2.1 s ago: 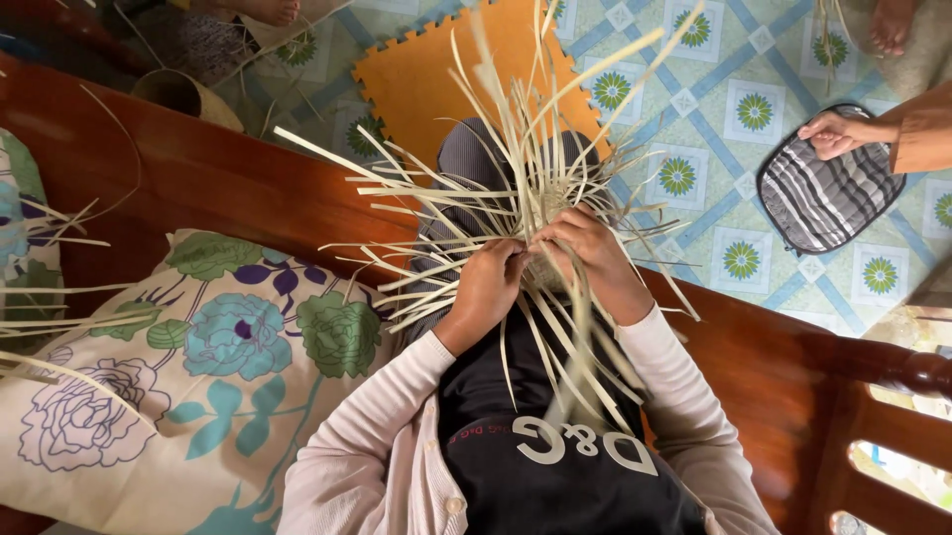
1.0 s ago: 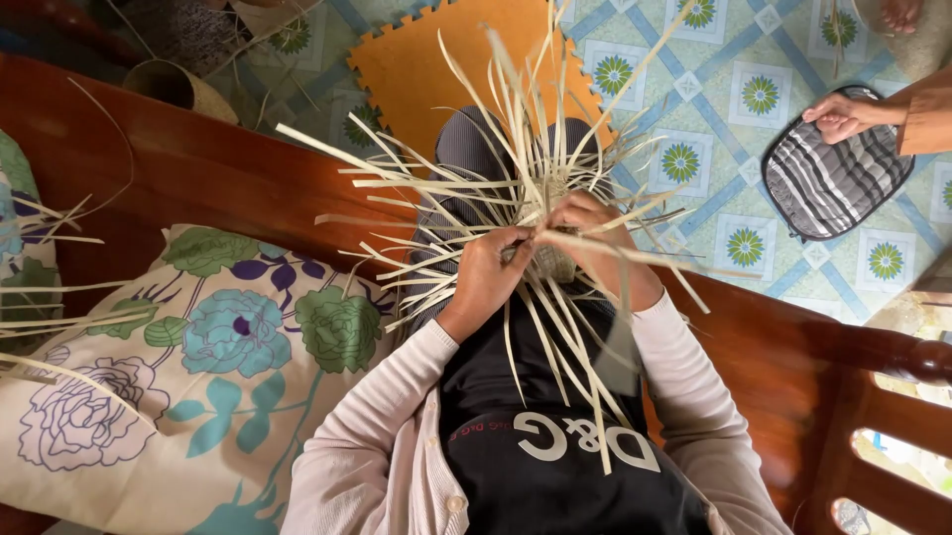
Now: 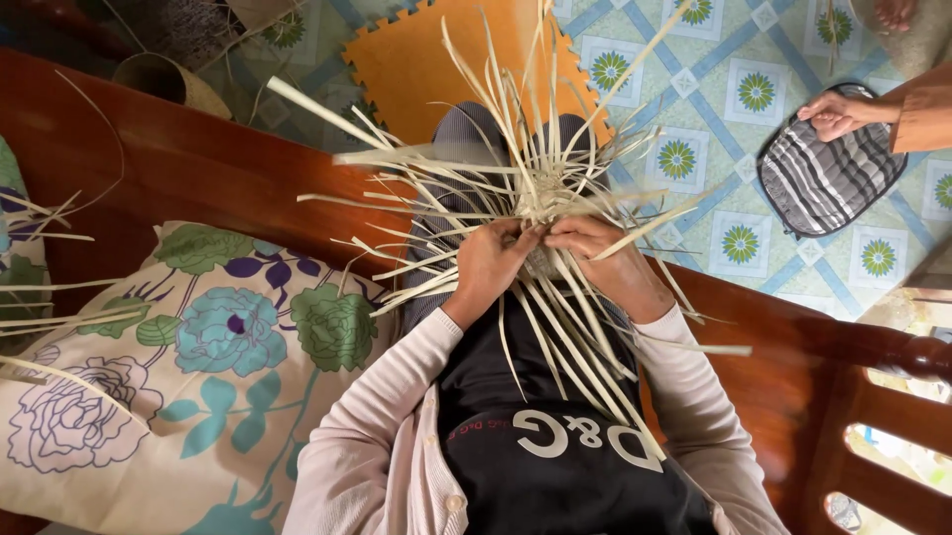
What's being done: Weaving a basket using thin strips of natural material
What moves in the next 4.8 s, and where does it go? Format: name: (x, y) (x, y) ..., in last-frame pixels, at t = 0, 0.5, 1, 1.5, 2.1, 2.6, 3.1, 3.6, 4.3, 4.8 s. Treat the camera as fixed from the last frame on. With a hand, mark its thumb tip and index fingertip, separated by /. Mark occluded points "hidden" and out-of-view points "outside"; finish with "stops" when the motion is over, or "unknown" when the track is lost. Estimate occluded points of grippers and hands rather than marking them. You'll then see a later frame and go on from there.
left hand: (536, 227)/(531, 235) (545, 230)/(542, 228) (541, 217)/(537, 227) (554, 224)/(540, 227) (547, 219)/(546, 227) (552, 221)/(550, 225) (551, 230)/(550, 229) (538, 222)/(525, 244) (548, 203)/(532, 241) (518, 250)/(514, 245)
right hand: (556, 239)/(540, 247) (541, 220)/(551, 209) (564, 241)/(553, 245) (559, 197)/(569, 212) (563, 214)/(575, 209) (575, 244)/(566, 239) (563, 248)/(559, 227) (501, 308)/(494, 293) (476, 330)/(472, 306) (472, 327)/(473, 300)

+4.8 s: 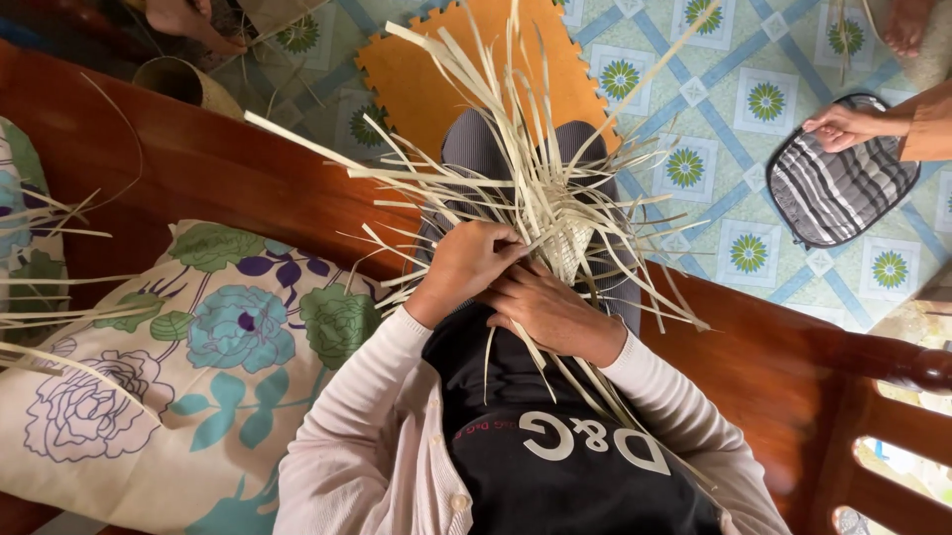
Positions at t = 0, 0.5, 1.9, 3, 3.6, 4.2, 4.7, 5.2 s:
left hand: (526, 251)/(522, 246) (519, 242)/(517, 248) (523, 245)/(525, 248) (523, 234)/(528, 232) (535, 233)/(540, 222) (548, 230)/(543, 227) (550, 219)/(540, 246) (554, 227)/(541, 236)
right hand: (479, 325)/(480, 299) (502, 304)/(494, 305) (586, 148)/(608, 126) (530, 231)/(539, 226) (538, 221)/(545, 213) (545, 219)/(553, 214) (566, 249)/(569, 249) (550, 207)/(570, 209)

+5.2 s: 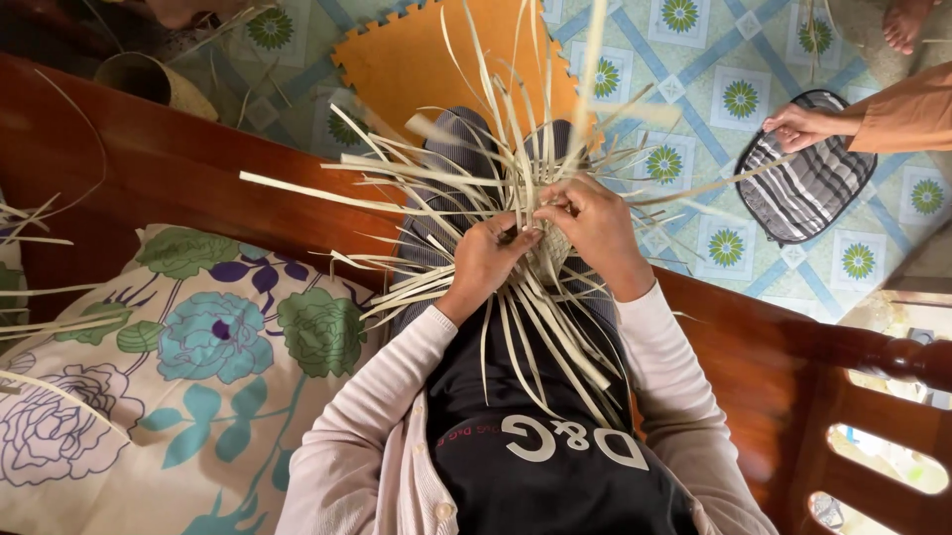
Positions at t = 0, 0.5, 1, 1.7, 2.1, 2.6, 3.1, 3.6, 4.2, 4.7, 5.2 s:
left hand: (537, 228)/(524, 237) (545, 239)/(537, 235) (546, 237)/(533, 242) (540, 234)/(540, 239) (538, 227)/(529, 252) (545, 225)/(526, 256) (542, 231)/(542, 240) (546, 231)/(546, 231) (540, 232)/(536, 222) (534, 224)/(530, 241) (546, 225)/(531, 231)
right hand: (533, 209)/(553, 211) (560, 234)/(560, 239) (547, 241)/(556, 229) (624, 187)/(621, 191) (561, 230)/(562, 228) (565, 230)/(562, 236) (641, 204)/(633, 208) (723, 203)/(778, 162) (555, 232)/(561, 207) (556, 232)/(568, 236) (556, 199)/(566, 214)

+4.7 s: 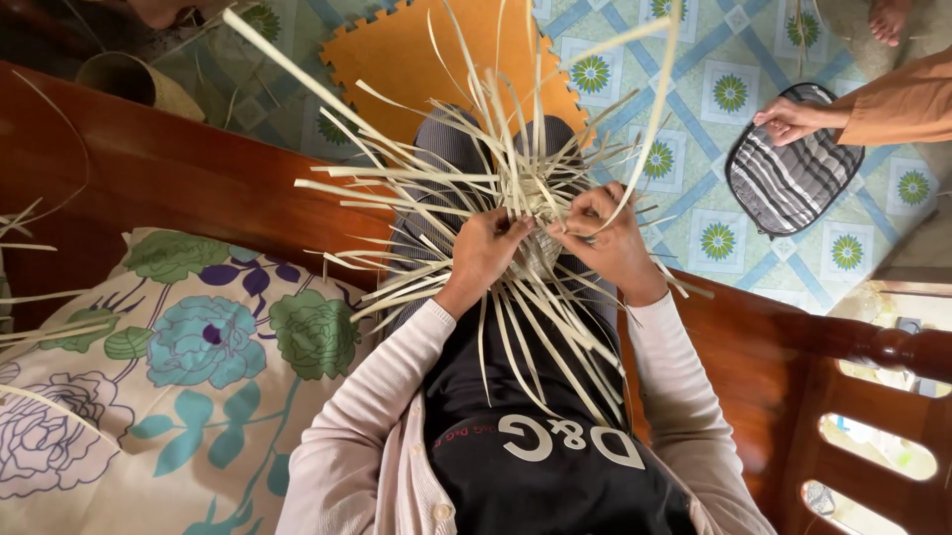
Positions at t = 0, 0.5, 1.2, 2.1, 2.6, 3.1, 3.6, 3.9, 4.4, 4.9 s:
left hand: (527, 221)/(523, 239) (539, 222)/(524, 229) (536, 218)/(533, 234) (536, 219)/(513, 260) (536, 227)/(525, 225) (535, 208)/(523, 246) (494, 233)/(496, 237) (506, 275)/(511, 269) (505, 230)/(492, 235) (504, 227)/(504, 222)
right hand: (549, 229)/(562, 233) (548, 196)/(559, 211) (561, 239)/(567, 254) (579, 276)/(567, 275) (543, 234)/(545, 217) (555, 248)/(556, 209) (522, 261)/(516, 218) (521, 260)/(506, 222) (528, 264)/(513, 233) (562, 239)/(556, 210)

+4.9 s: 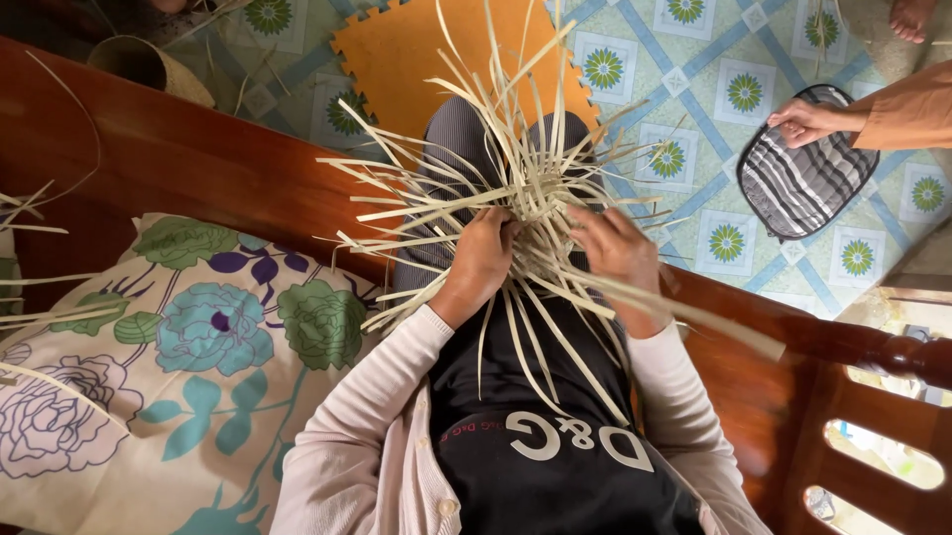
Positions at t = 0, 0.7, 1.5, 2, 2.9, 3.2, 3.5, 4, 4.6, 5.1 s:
partly woven straw basket: (538, 217) (551, 228) (556, 228) (556, 227) (546, 225) (548, 227) (545, 226) (548, 227) stops
left hand: (512, 221)/(512, 216) (531, 233)/(526, 235) (531, 237)/(531, 238) (529, 235)/(529, 234) (524, 235)/(526, 227) (532, 235)/(533, 222) (526, 231)/(531, 233) (533, 235)/(528, 232) (536, 220)/(532, 247) (549, 224)/(540, 219)
right hand: (571, 235)/(565, 205) (590, 232)/(587, 206) (583, 266)/(577, 248) (564, 233)/(566, 225) (541, 246)/(541, 239) (534, 227)/(554, 214) (548, 252)/(549, 242) (548, 211)/(547, 214) (564, 232)/(559, 232) (555, 214)/(564, 206)

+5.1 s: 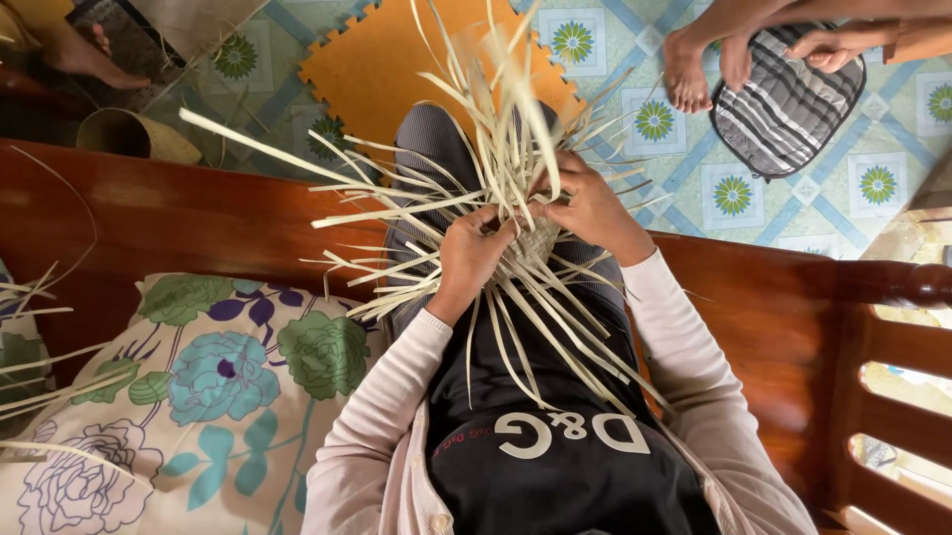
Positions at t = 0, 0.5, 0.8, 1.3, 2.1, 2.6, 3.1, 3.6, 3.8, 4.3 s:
partly woven straw basket: (527, 223) (525, 221) (530, 222) (524, 221) (523, 227) (519, 222) (524, 222) (507, 221) (495, 223) (503, 232)
left hand: (521, 219)/(514, 215) (514, 221)/(513, 226) (528, 216)/(521, 230) (528, 210)/(518, 238) (528, 195)/(520, 216) (522, 175)/(517, 196) (535, 201)/(509, 229) (518, 195)/(502, 240) (475, 208)/(479, 248) (483, 248)/(477, 249)
right hand: (526, 208)/(534, 198) (543, 225)/(538, 222) (540, 195)/(535, 200) (546, 233)/(554, 224) (584, 186)/(565, 202) (642, 239)/(542, 263) (807, 220)/(683, 201) (511, 240)/(499, 231) (487, 224)/(478, 209) (498, 237)/(501, 241)

